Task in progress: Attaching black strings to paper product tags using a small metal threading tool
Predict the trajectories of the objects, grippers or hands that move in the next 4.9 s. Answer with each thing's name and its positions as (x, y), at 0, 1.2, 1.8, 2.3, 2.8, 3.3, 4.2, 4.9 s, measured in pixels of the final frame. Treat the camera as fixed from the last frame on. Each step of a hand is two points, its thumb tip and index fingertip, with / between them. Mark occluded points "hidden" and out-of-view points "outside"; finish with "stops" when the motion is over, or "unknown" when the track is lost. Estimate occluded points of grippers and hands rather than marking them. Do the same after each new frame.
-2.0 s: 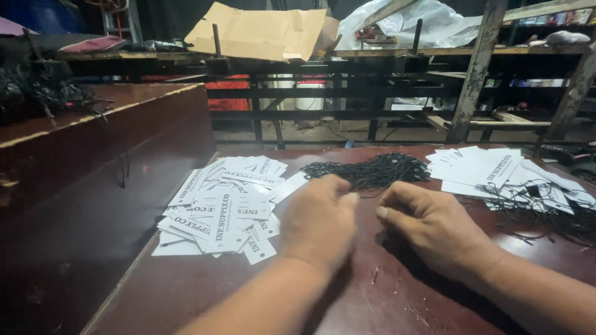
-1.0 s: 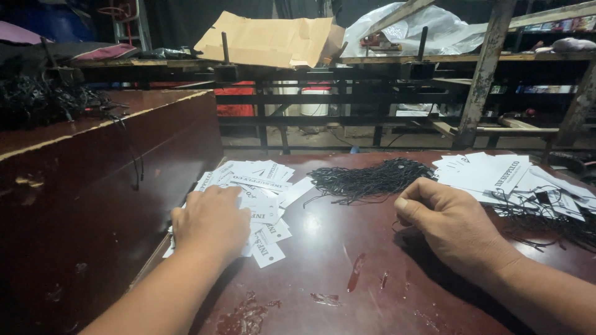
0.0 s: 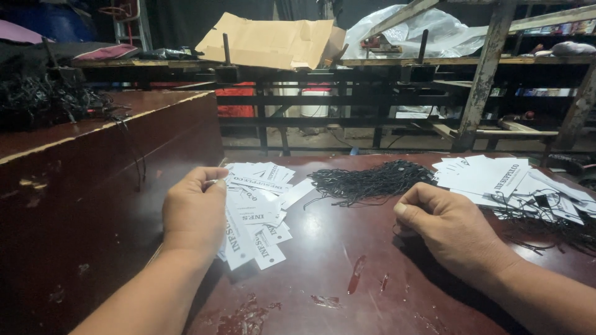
white printed paper tag: (233, 237) (271, 197) (363, 211) (377, 237) (390, 212) (378, 236) (385, 243) (385, 243)
left hand: (218, 185)/(230, 177) (248, 195)/(249, 202) (342, 211)/(337, 222) (389, 214)/(391, 214) (403, 220)/(412, 208) (394, 227)/(403, 215) (393, 224)/(410, 219) (399, 223)/(404, 213)
right hand: (396, 208)/(399, 222) (396, 209)/(398, 222) (391, 213)/(386, 215) (395, 209)/(396, 223) (400, 211)/(395, 216) (397, 217)/(396, 224) stops

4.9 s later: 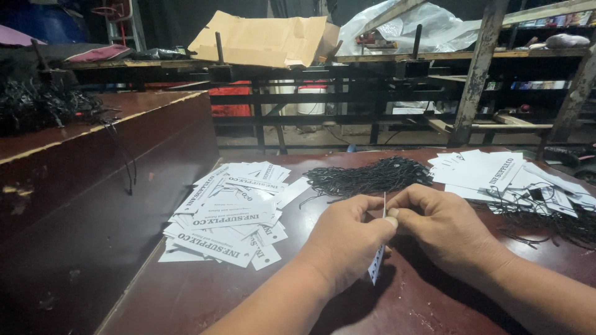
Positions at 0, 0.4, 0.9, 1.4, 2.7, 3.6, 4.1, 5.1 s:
white printed paper tag: (379, 240) (380, 241) (382, 243) (381, 244) (395, 238) (393, 240) (386, 240) (392, 250)
left hand: (393, 220)/(398, 210) (390, 224)/(401, 218) (390, 229)/(402, 221) (390, 230)/(400, 223) (397, 218)/(401, 216) (392, 226)/(398, 211) (376, 213)/(387, 223) (389, 214)/(384, 219)

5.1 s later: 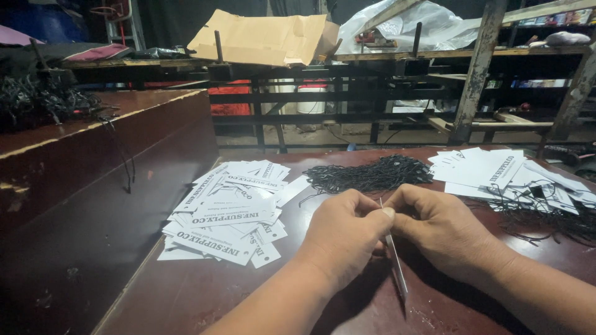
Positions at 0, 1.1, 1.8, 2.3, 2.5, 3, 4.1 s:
white printed paper tag: (392, 248) (384, 256) (377, 258) (380, 260) (376, 256) (377, 254) (375, 249)
left hand: (389, 211)/(384, 216) (377, 214)/(375, 225) (373, 198)/(369, 222) (385, 211)/(379, 229) (377, 210)/(376, 223) (380, 207)/(376, 222) (375, 207)/(385, 223)
right hand: (385, 218)/(386, 224) (380, 220)/(383, 225) (384, 233)/(385, 234) (390, 219)/(391, 230) (401, 213)/(401, 224) (398, 217)/(399, 213) (387, 210)/(390, 215)

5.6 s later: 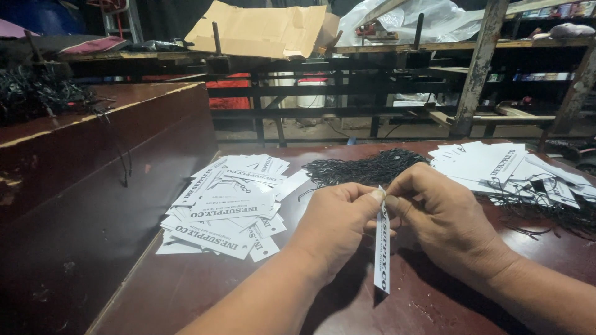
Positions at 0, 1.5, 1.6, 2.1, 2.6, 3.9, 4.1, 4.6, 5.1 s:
white printed paper tag: (383, 240) (403, 243) (392, 236) (405, 166) (465, 151) (496, 144) (518, 144) hidden hidden
thin black string: hidden hidden hidden hidden (429, 180) (469, 171) (498, 181) hidden hidden
left hand: (385, 192)/(390, 205) (368, 198)/(372, 211) (356, 194)/(363, 207) (359, 198)/(369, 206) (321, 188)/(332, 188) (309, 185)/(314, 181) (308, 184)/(315, 181) (331, 191)/(340, 194) (351, 205)/(352, 208)
right hand: (386, 200)/(390, 202) (380, 209)/(384, 211) (365, 230)/(368, 217) (390, 195)/(375, 203) (435, 180)/(440, 179) (479, 168)/(497, 150) (519, 140)/(528, 144) (453, 170)/(449, 163) (422, 192)/(417, 195)

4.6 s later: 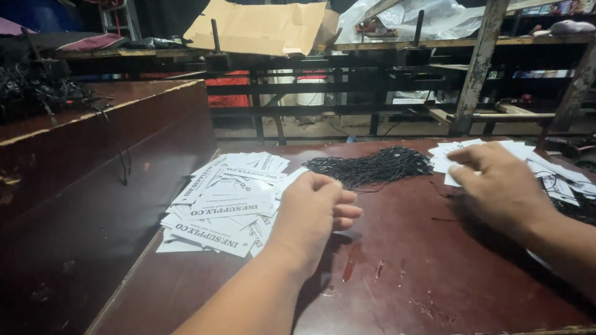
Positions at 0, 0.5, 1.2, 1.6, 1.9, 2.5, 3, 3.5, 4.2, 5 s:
left hand: (332, 189)/(341, 191) (352, 202)/(353, 205) (352, 203)/(355, 209) (352, 205)/(356, 212) (352, 205)/(357, 210) (354, 209)/(359, 214) (367, 217)/(373, 226) (422, 223)/(415, 211) (357, 189)/(343, 165) (352, 188)/(364, 184)
right hand: (454, 166)/(450, 160) (423, 189)/(417, 192) (417, 181)/(429, 173) (433, 176)/(440, 183) (436, 177)/(433, 186) (442, 168)/(448, 175) (463, 168)/(458, 175) (427, 202)/(430, 203) (473, 182)/(473, 186) (489, 156)/(479, 181)

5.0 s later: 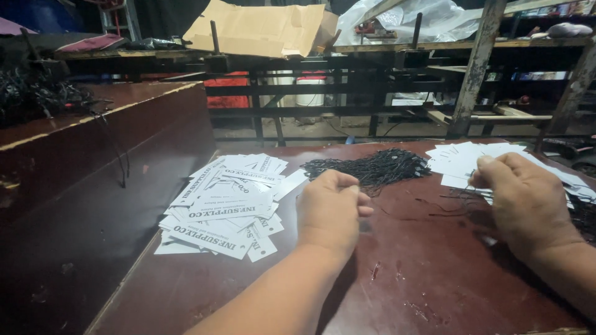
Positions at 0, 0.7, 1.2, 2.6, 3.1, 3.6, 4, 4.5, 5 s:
white printed paper tag: (229, 206) (229, 206) (229, 206) (225, 198) (225, 199) (224, 182) (291, 194) (365, 215) (385, 230)
left hand: (349, 191)/(361, 187) (383, 200)/(377, 220) (357, 190)/(357, 201) (223, 178)/(214, 198) (218, 191)/(220, 185) (219, 176)/(210, 192) (280, 204)/(284, 174) (354, 224)/(374, 196) (389, 211)/(403, 203)
right hand: (485, 159)/(475, 184) (392, 221)/(384, 212) (395, 206)/(396, 217) (403, 200)/(403, 212) (403, 201)/(405, 213) (405, 200)/(405, 212) (403, 200)/(403, 212) (398, 201)/(399, 211) (402, 200)/(402, 207)

